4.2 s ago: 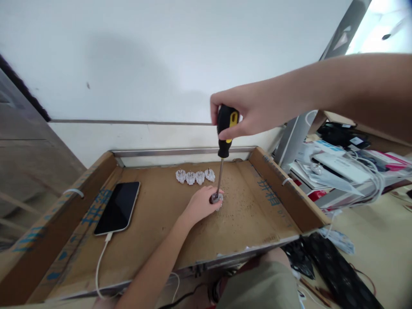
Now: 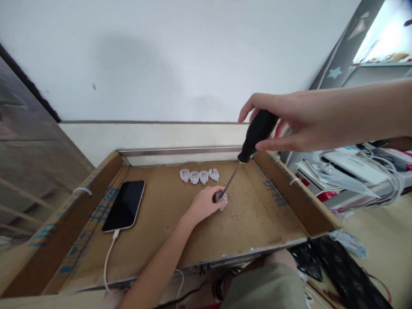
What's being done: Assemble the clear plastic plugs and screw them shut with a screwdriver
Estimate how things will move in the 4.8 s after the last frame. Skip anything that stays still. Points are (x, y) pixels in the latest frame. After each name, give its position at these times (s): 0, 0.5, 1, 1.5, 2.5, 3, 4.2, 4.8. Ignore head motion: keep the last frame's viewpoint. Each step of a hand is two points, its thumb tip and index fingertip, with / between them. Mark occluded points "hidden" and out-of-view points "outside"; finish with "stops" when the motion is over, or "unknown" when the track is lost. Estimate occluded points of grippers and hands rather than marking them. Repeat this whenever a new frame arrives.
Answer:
black and yellow screwdriver: hidden (244, 163) (284, 226) (260, 218) (262, 219) stops
clear plastic plug: (221, 199) (221, 200) (220, 197) (224, 178) (249, 176) stops
left hand: (226, 202)/(226, 193) (226, 203)/(226, 193) (224, 199)/(223, 191) (228, 175)/(226, 172) (195, 176)/(195, 167) (228, 177)/(229, 167) (199, 183)/(196, 170) (207, 171)/(205, 161)

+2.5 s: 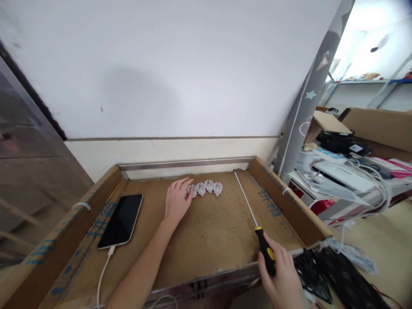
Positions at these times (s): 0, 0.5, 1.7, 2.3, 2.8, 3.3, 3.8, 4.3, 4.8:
black and yellow screwdriver: (259, 230) (261, 230) (261, 232) (260, 232) (254, 235) (247, 176) (236, 156) (238, 160) (232, 162)
clear plastic plug: (183, 189) (183, 189) (183, 189) (189, 193) (193, 196) (208, 205) (210, 205) (215, 207) (216, 210)
left hand: (193, 188)/(193, 180) (225, 189)/(226, 179) (197, 195)/(194, 182) (204, 183)/(202, 174) (196, 193)/(193, 190) (212, 203)/(210, 199) (214, 208)/(211, 200) (219, 211)/(217, 201) (219, 209)/(218, 207)
right hand: (261, 256)/(266, 237) (262, 255)/(267, 238) (264, 256)/(267, 240) (264, 255)/(267, 240) (268, 259)/(267, 244) (260, 163)/(269, 156) (236, 115)/(240, 135) (235, 122)/(237, 140) (229, 125)/(238, 136)

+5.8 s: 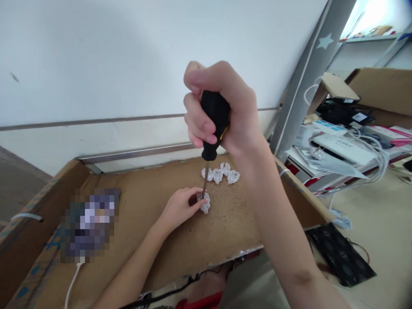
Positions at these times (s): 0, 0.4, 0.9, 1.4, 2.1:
black and yellow screwdriver: (209, 154) (224, 159) (209, 153) (214, 146) (208, 150)
right hand: (179, 67)/(208, 99) (245, 100)/(229, 103) (199, 60)/(199, 114) (215, 101)/(201, 102) (211, 127)/(198, 112)

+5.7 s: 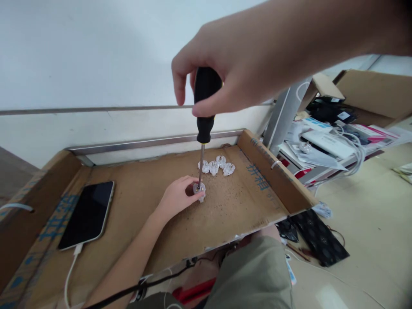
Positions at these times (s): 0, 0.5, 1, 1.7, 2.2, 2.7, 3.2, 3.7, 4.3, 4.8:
black and yellow screwdriver: (203, 139) (203, 140) (204, 138) (187, 139) (193, 141) (208, 139) (212, 142) (216, 133) (243, 162) (255, 188)
left hand: (203, 192)/(202, 184) (204, 196)/(202, 184) (204, 197)/(202, 183) (203, 196)/(202, 183) (203, 196)/(202, 184) (201, 192)/(201, 183) (201, 192)/(201, 183) (200, 189)/(199, 181) (185, 177)/(188, 173) (185, 178)/(187, 172)
right hand: (205, 111)/(188, 104) (207, 117)/(183, 109) (210, 115)/(191, 107) (173, 112)/(152, 84) (162, 106)/(172, 99) (219, 120)/(202, 110) (240, 116)/(220, 115) (247, 100)/(221, 101) (278, 163)/(269, 147) (278, 199)/(279, 190)

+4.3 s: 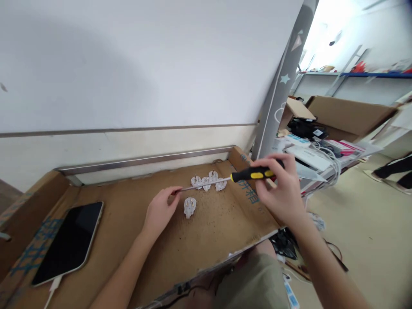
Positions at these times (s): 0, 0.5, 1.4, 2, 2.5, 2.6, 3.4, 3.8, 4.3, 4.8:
black and yellow screwdriver: (233, 178) (246, 203) (220, 201) (221, 197) stops
clear plastic plug: (190, 207) (190, 207) (192, 207) (186, 201) (185, 199) (185, 198) (184, 198) (184, 198) (187, 202) (188, 209)
clear plastic plug cover: hidden hidden hidden (191, 196) (193, 195) (193, 194) (195, 193) stops
left hand: (179, 194)/(182, 190) (179, 195)/(181, 189) (194, 212)/(194, 200) (191, 213)/(187, 196) (190, 209)/(186, 193) (191, 208)/(186, 193) (194, 209)/(185, 192) (194, 208)/(186, 191) (196, 214)/(188, 195) (186, 197)/(186, 195)
right hand: (262, 178)/(253, 165) (268, 212)/(268, 204) (218, 214)/(217, 199) (183, 198)/(186, 193) (184, 196)/(187, 189) (185, 195)/(187, 189) (187, 193)/(189, 187) (188, 192)/(189, 187) (192, 188)/(193, 184) (191, 190)/(192, 186)

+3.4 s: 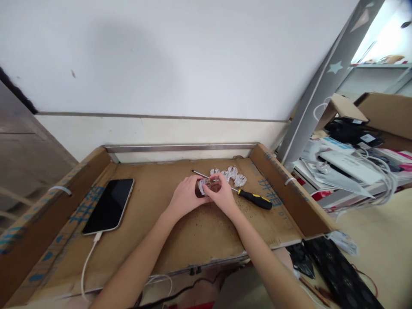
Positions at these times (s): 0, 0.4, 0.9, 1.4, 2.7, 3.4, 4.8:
clear plastic plug: (203, 186) (203, 187) (205, 190) (206, 197) stops
clear plastic plug cover: (214, 184) (214, 184) (216, 181) (216, 182) (218, 182) (215, 185) (226, 182)
left hand: (211, 198)/(204, 181) (211, 198)/(204, 180) (213, 204)/(207, 184) (205, 186)/(205, 184) (198, 184)/(198, 186) (202, 184)/(201, 182) (197, 185)/(197, 187)
right hand: (206, 182)/(208, 177) (207, 181)/(208, 177) (211, 178)/(212, 175) (210, 179)/(211, 176) (211, 179)/(211, 177) (207, 182)/(206, 178) (219, 175)/(219, 173)

